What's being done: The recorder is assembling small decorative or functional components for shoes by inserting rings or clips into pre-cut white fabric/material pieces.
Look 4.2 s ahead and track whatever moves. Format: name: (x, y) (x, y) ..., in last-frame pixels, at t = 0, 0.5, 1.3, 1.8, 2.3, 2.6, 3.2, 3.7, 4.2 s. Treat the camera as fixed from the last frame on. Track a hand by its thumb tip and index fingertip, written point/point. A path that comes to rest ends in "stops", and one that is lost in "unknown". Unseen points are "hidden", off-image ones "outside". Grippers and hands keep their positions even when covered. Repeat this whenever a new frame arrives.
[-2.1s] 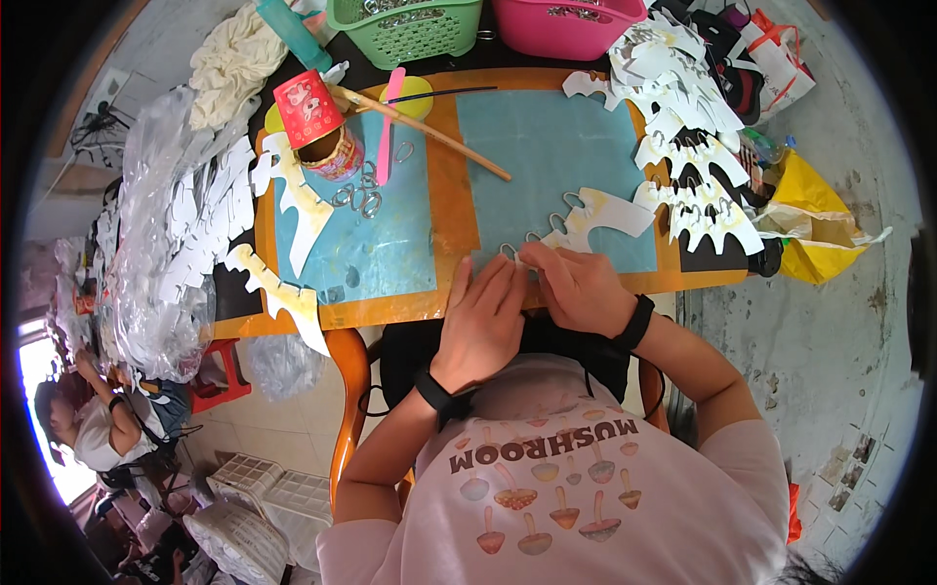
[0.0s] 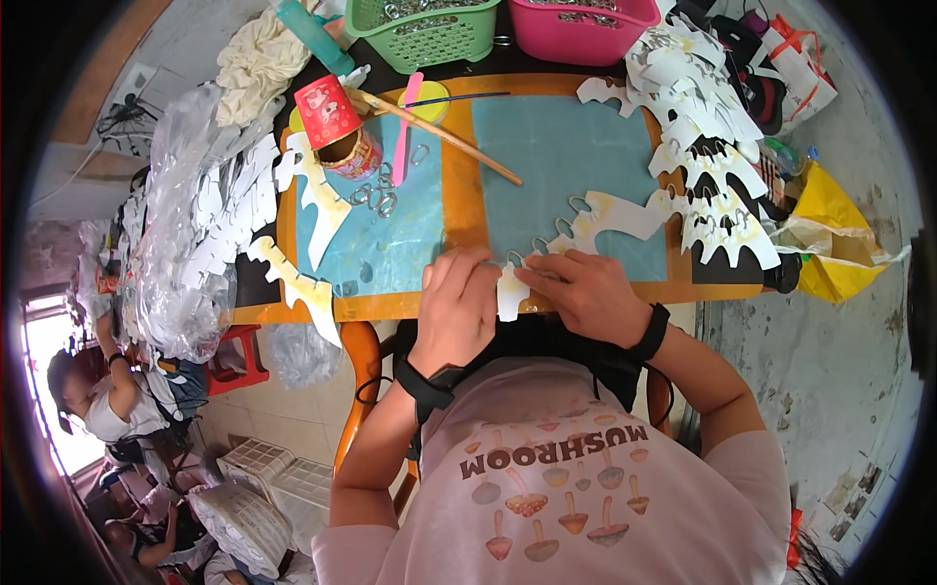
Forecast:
white notched shoe piece with metal rings: (580, 237) (580, 233) (576, 229) (574, 229) (578, 222) (579, 217) (577, 216) (578, 215) (575, 224)
left hand: (494, 286)/(500, 273) (513, 289)/(517, 273) (515, 302)/(517, 283) (514, 300)/(512, 283) (517, 295)/(513, 278) (516, 285)/(509, 273) (516, 284)/(511, 262) (514, 293)/(522, 278) (504, 307)/(524, 284)
right hand: (553, 292)/(524, 274) (556, 291)/(525, 272) (557, 294)/(526, 276) (557, 292)/(527, 277) (552, 274)/(534, 257) (548, 273)/(533, 268) (547, 270)/(536, 266) (551, 272)/(538, 268) (566, 289)/(543, 276)

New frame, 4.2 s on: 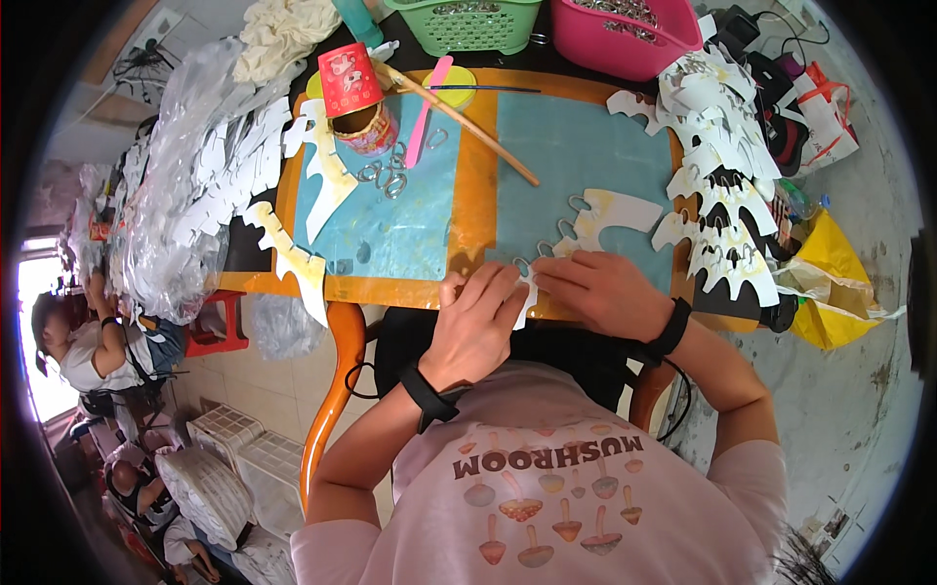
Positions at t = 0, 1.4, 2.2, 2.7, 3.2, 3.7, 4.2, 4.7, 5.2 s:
white notched shoe piece with metal rings: (584, 234) (601, 212) (607, 239) (507, 323) (511, 327) (498, 311) (508, 306) (496, 298) (511, 280)
left hand: (500, 308)/(524, 288) (494, 323)/(516, 293) (513, 293)/(505, 294) (492, 300)/(498, 307) (483, 319)/(502, 311) (464, 274)/(484, 267) (490, 288)/(493, 272) (475, 284)/(485, 273) (463, 262)/(483, 270)
right hand: (565, 299)/(544, 282) (524, 265)/(525, 249) (526, 276)/(531, 272) (518, 299)/(513, 310) (523, 298)/(520, 317) (519, 286)/(507, 288) (520, 284)/(511, 275) (514, 282)/(523, 278) (561, 272)/(529, 234)

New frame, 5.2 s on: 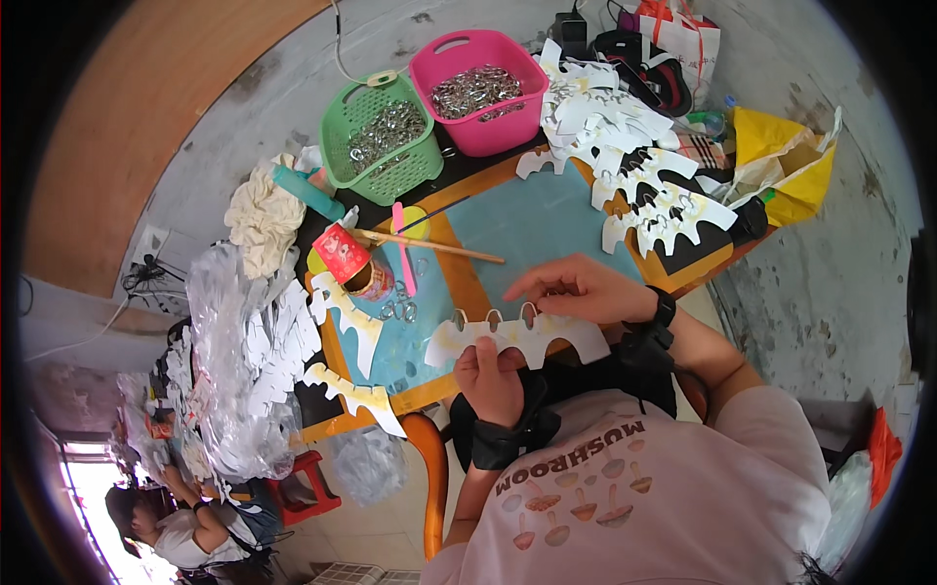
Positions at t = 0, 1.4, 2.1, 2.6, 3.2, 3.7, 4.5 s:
white notched shoe piece with metal rings: (515, 335) (557, 301) (595, 271) (707, 196) hidden hidden hidden
white notched shoe piece with yellow glue: (354, 393) (354, 393) (354, 393) (354, 393) (354, 392) (391, 389) (482, 358)
left hand: (477, 340)/(494, 339) (545, 346)/(564, 317) (551, 339)/(559, 319) (437, 380)/(429, 364) (377, 414)/(368, 427) (420, 416)/(408, 410) (529, 390)/(519, 375)
right hand: (539, 309)/(505, 297) (568, 258)/(504, 267) (646, 216)/(573, 208) (707, 125)/(689, 100) (620, 117)/(601, 123) (440, 146)/(442, 142) (506, 123)/(489, 122)

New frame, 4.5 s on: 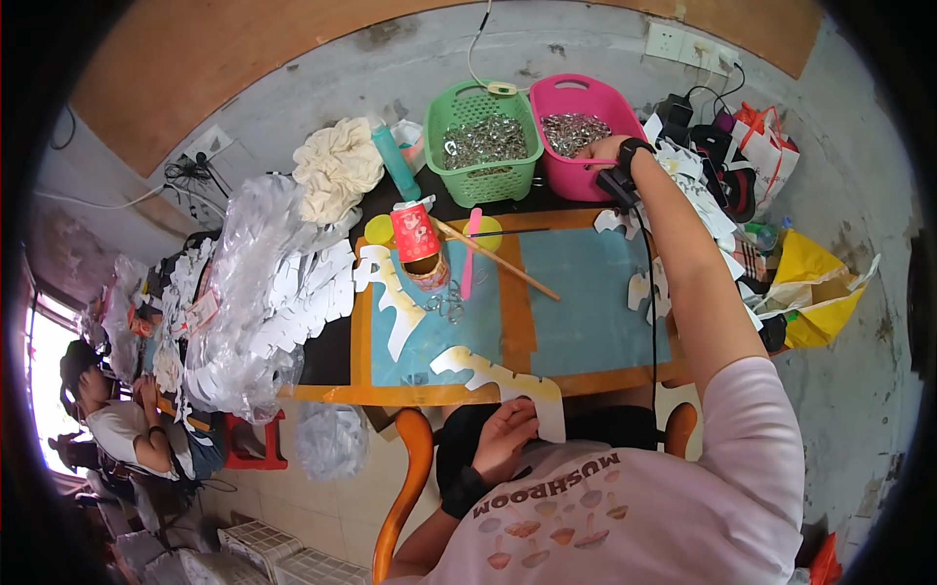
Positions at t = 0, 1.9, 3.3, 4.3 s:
white notched shoe piece with yellow glue: (505, 380) (497, 382) (506, 353) (532, 350)
metal ring: hidden (565, 359) (586, 349) hidden
left hand: (535, 424)/(530, 407) (518, 413)/(511, 408) (533, 377)/(530, 372) (530, 389)/(539, 388)
right hand: (589, 175)/(573, 167) (567, 358)/(562, 348) (594, 350)/(587, 345) (609, 377)/(606, 383)

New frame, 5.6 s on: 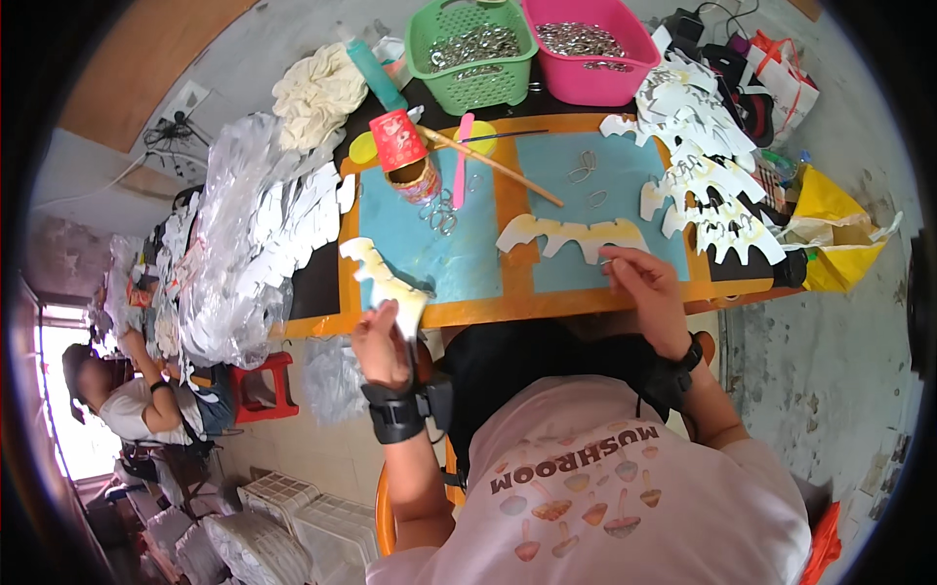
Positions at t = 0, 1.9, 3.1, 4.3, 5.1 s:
white notched shoe piece with yellow glue: (388, 285) (470, 310) (495, 297) stops
metal ring: hidden (515, 308) (537, 295) (535, 274) (533, 271)
left hand: (390, 304)/(379, 312) (500, 340)/(490, 333) (540, 346)/(519, 333) (529, 287)/(526, 259) (532, 319)/(540, 292)
right hand: (615, 266)/(601, 251) (524, 302)/(510, 297) (545, 297)/(544, 290) (556, 294)/(550, 285) (557, 285)/(540, 277)

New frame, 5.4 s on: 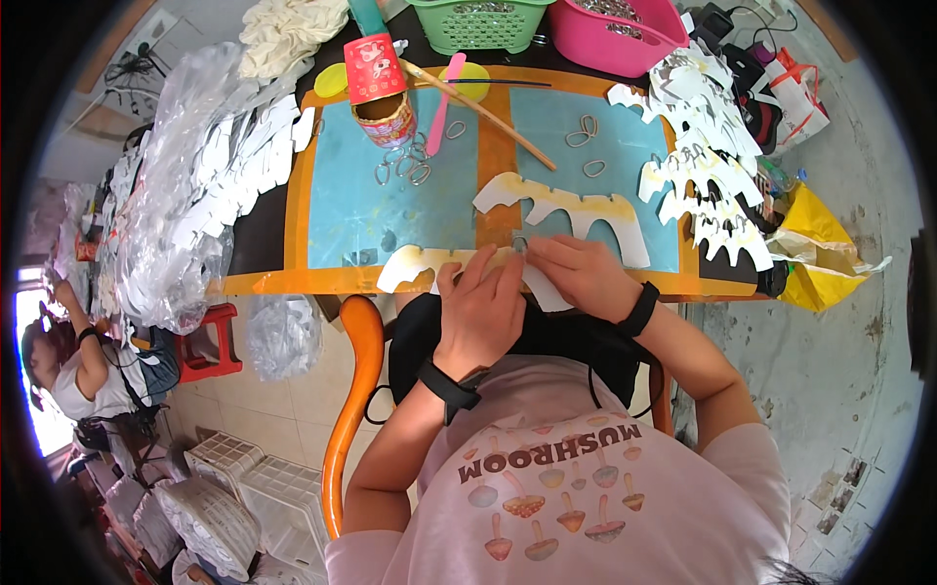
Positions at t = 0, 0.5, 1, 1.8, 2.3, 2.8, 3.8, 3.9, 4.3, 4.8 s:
white notched shoe piece with yellow glue: (463, 257) (468, 260) (459, 259) (450, 260) (424, 258) (422, 260) (412, 261) (421, 259) (435, 259) (429, 259)
left hand: (509, 292)/(519, 258) (516, 298)/(524, 263) (511, 300)/(524, 265) (508, 296)/(520, 263) (504, 253)/(496, 250) (498, 254)/(494, 247) (496, 256)/(485, 242) (497, 258)/(492, 239) (500, 263)/(501, 246) (506, 270)/(502, 241)
right hand: (548, 272)/(533, 259) (531, 253)/(535, 243) (532, 250)/(541, 243) (544, 265)/(516, 238) (551, 267)/(525, 242) (550, 269)/(524, 240) (540, 276)/(515, 256) (541, 277)/(515, 256) (541, 276)/(517, 254) (542, 268)/(528, 238)

